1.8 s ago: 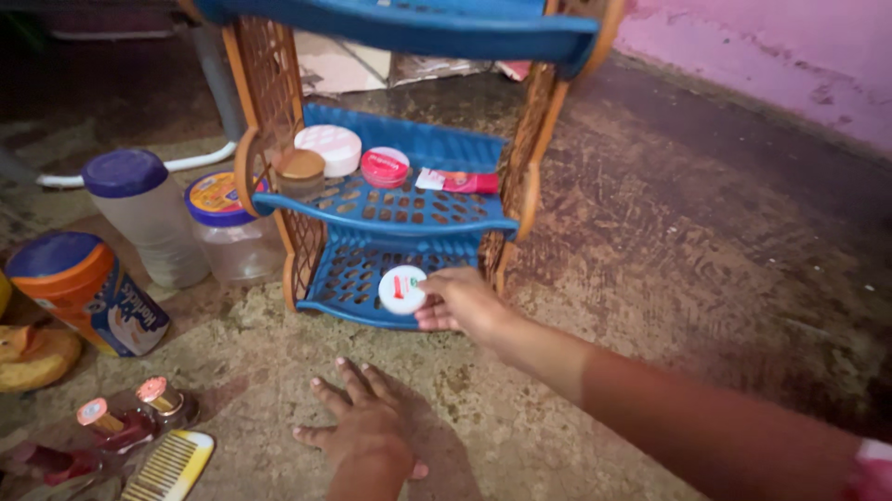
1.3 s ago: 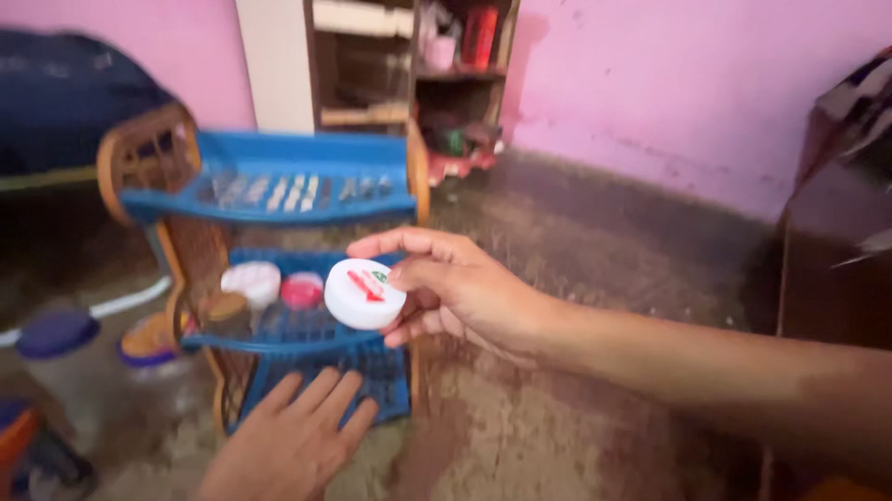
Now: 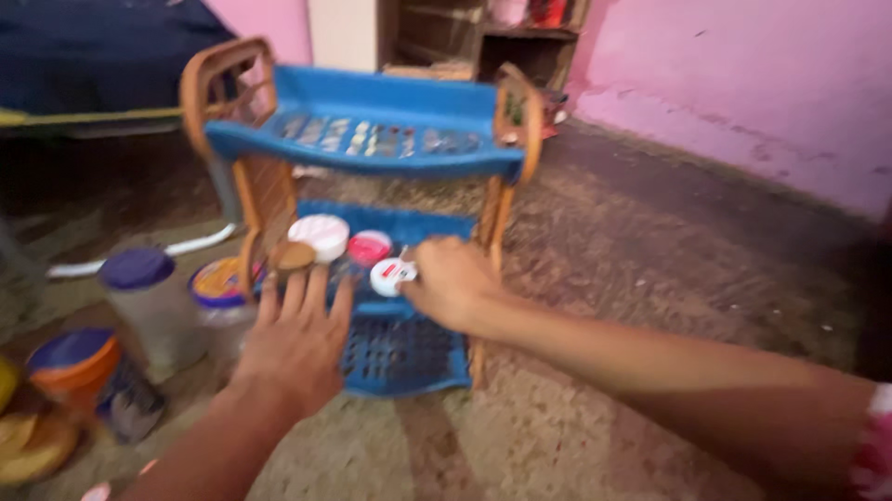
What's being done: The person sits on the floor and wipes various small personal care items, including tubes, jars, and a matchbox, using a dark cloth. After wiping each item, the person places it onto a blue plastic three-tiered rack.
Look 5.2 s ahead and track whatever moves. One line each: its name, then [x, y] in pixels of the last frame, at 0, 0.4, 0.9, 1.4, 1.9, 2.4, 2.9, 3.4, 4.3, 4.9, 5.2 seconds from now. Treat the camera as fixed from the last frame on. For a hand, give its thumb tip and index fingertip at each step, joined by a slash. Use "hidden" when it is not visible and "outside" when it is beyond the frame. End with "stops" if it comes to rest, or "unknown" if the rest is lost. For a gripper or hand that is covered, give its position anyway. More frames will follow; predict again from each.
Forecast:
yellow matchbox: hidden outside outside outside outside outside outside [465, 497] [508, 305] [414, 254] [426, 252]
left hand: [334, 359]/[347, 268] outside/[266, 456] outside outside outside outside/[453, 498] outside outside [437, 326]/[416, 283] [370, 372]/[372, 297] [374, 367]/[380, 297]
right hand: [401, 289]/[402, 270] outside outside outside outside [512, 473]/[474, 482] outside [530, 470]/[523, 448] [526, 311]/[514, 281] [406, 240]/[408, 243] [416, 230]/[413, 237]

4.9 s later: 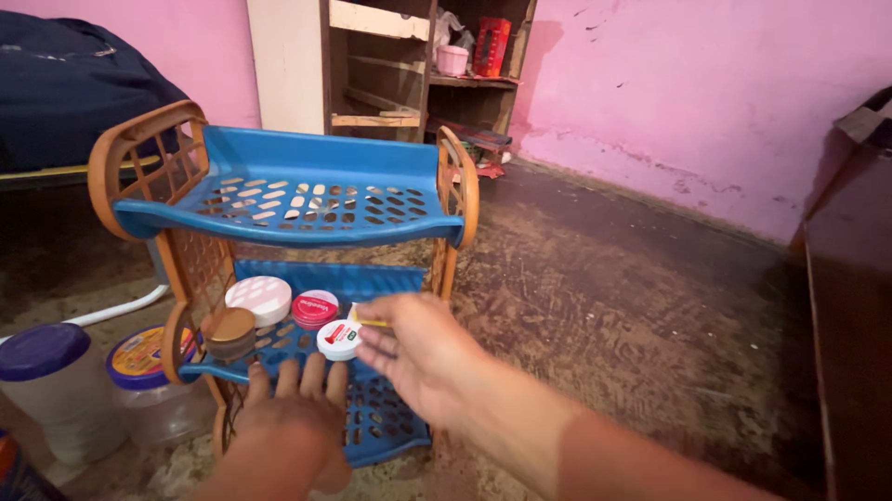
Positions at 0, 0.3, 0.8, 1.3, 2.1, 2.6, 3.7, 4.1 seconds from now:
yellow matchbox: [368, 319] [382, 309] [389, 326] [396, 319] stops
left hand: [325, 455]/[325, 365] [329, 450]/[333, 365] [332, 446]/[331, 368] [317, 497]/[321, 385] outside outside outside outside
right hand: [359, 305]/[361, 306] [369, 286]/[367, 293] [362, 306]/[365, 306] [323, 463]/[322, 377] outside outside outside outside

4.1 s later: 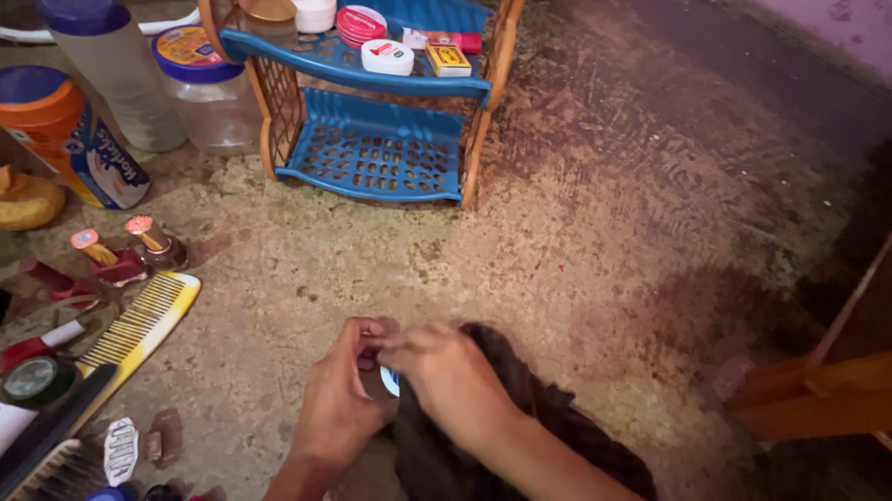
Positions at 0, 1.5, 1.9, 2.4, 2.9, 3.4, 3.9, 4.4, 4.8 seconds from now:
dark striped cloth: [474, 445] [446, 425] [482, 456] stops
white Vaseline jar base: [389, 384] [378, 392] [386, 376] [401, 387] [376, 376] [331, 381] [362, 389] [377, 395] [379, 410]
white and blue Vaseline lid: [393, 377] [389, 371] [393, 365] [408, 380] [393, 375] [430, 379] [388, 393] [392, 399] [390, 411]
left hand: [399, 399]/[388, 334] [408, 406]/[387, 332] [412, 399]/[400, 331] [430, 388]/[394, 347] [371, 373]/[371, 374] [293, 355]/[352, 362] [326, 365]/[376, 366] [361, 379]/[391, 373] [365, 385]/[388, 384]
right hand: [409, 377]/[388, 362] [437, 364]/[437, 328] [431, 350]/[383, 360] [438, 361]/[393, 371] [395, 396]/[390, 360] [473, 361]/[419, 347] [369, 433]/[394, 362] [371, 441]/[400, 365] [385, 416]/[400, 375]

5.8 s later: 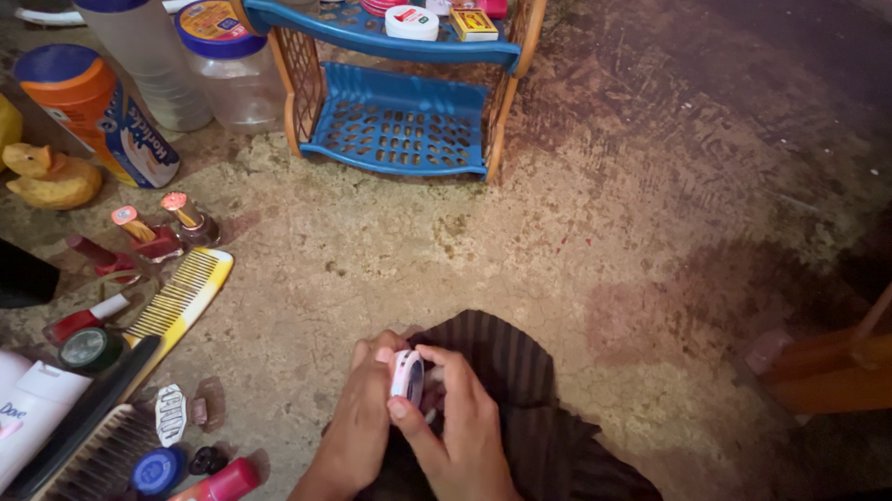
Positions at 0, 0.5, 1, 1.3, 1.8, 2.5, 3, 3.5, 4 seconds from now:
dark striped cloth: [513, 424] [484, 421] [488, 445] [484, 440] [435, 365] hidden hidden hidden hidden
white Vaseline jar base: [399, 377] [347, 370] [343, 370] [342, 367] [343, 333] [412, 149] [401, 136] [386, 19] [346, 30]
white and blue Vaseline lid: [411, 380] [356, 361] [359, 373] [358, 371] [344, 324] [412, 136] [402, 123] [384, 2] [348, 16]
left hand: [381, 353]/[412, 365] [309, 338]/[356, 330] [309, 342]/[356, 358] [311, 344]/[355, 363] [285, 307]/[355, 302] [355, 209]/[359, 165] [330, 177]/[345, 135] [312, 104]/[313, 1] [290, 107]/outside
right hand: [393, 399]/[423, 351] [444, 371]/[453, 330] [389, 358]/[381, 329] [359, 418]/[345, 391] [454, 298]/[446, 277] [422, 122]/[426, 113] [431, 79]/[401, 57] outside [355, 17]/outside

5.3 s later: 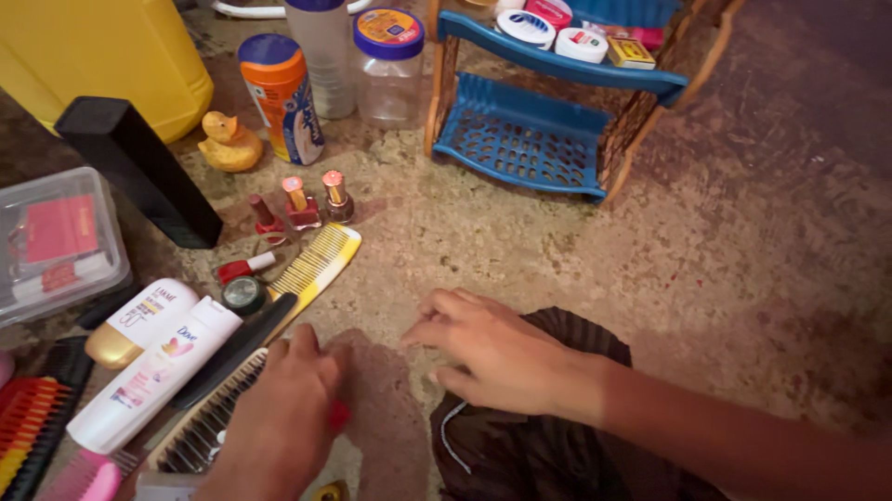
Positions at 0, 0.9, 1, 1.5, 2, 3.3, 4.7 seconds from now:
dark striped cloth: [537, 438] [589, 409] stops
small silver hair clip: hidden [488, 343] [490, 330] [512, 349] [516, 328] [515, 330] [494, 353]
left hand: [328, 404]/[342, 361] [483, 351]/[483, 336] [478, 354]/[479, 339] [483, 364]/[483, 337] [477, 354]/[471, 321] [453, 334]/[463, 315] [387, 308]/[455, 278]
right hand: [441, 379]/[411, 345] [507, 343]/[507, 319] [510, 341]/[515, 306] [524, 371]/[517, 333] [529, 348]/[522, 324] [525, 347]/[521, 327] [512, 365]/[503, 347]

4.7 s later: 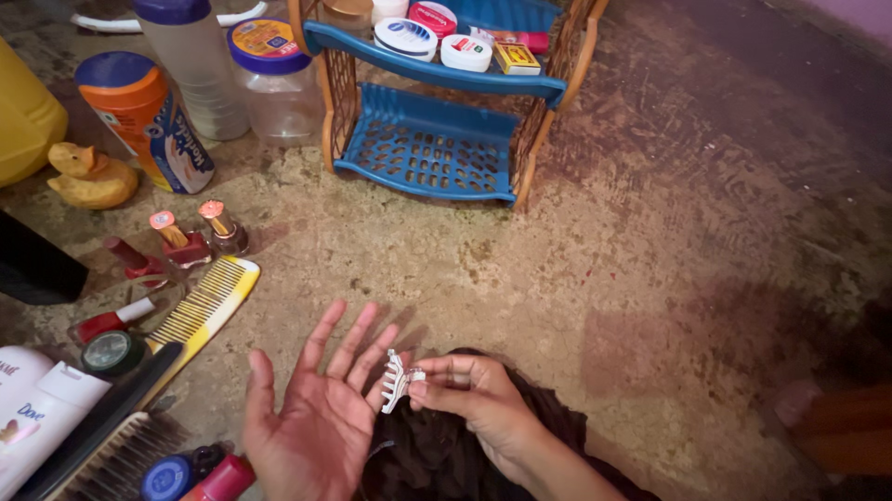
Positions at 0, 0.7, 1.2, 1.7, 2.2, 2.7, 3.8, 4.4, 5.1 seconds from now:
dark striped cloth: [460, 452] [460, 452] [528, 424] [552, 433] [563, 457] [543, 461] [583, 462] [606, 479] [597, 489]
small silver hair clip: [399, 380] [411, 362] [415, 359] [414, 363] [413, 363] [412, 364] [442, 377] [455, 413] [460, 402]
left hand: [254, 353]/[346, 305] [421, 371]/[411, 335] [401, 342]/[430, 336] [398, 344]/[416, 353] [402, 347]/[413, 350] [388, 344]/[401, 349] [457, 390]/[423, 339] [465, 422]/[444, 365] [467, 413]/[444, 361]
right hand: [420, 389]/[414, 369] [429, 380]/[423, 356] [544, 359]/[543, 353] [433, 411]/[412, 366] [437, 436]/[422, 356] [433, 458]/[409, 407] [466, 394]/[472, 356] [469, 407]/[461, 376] [497, 430]/[461, 366]

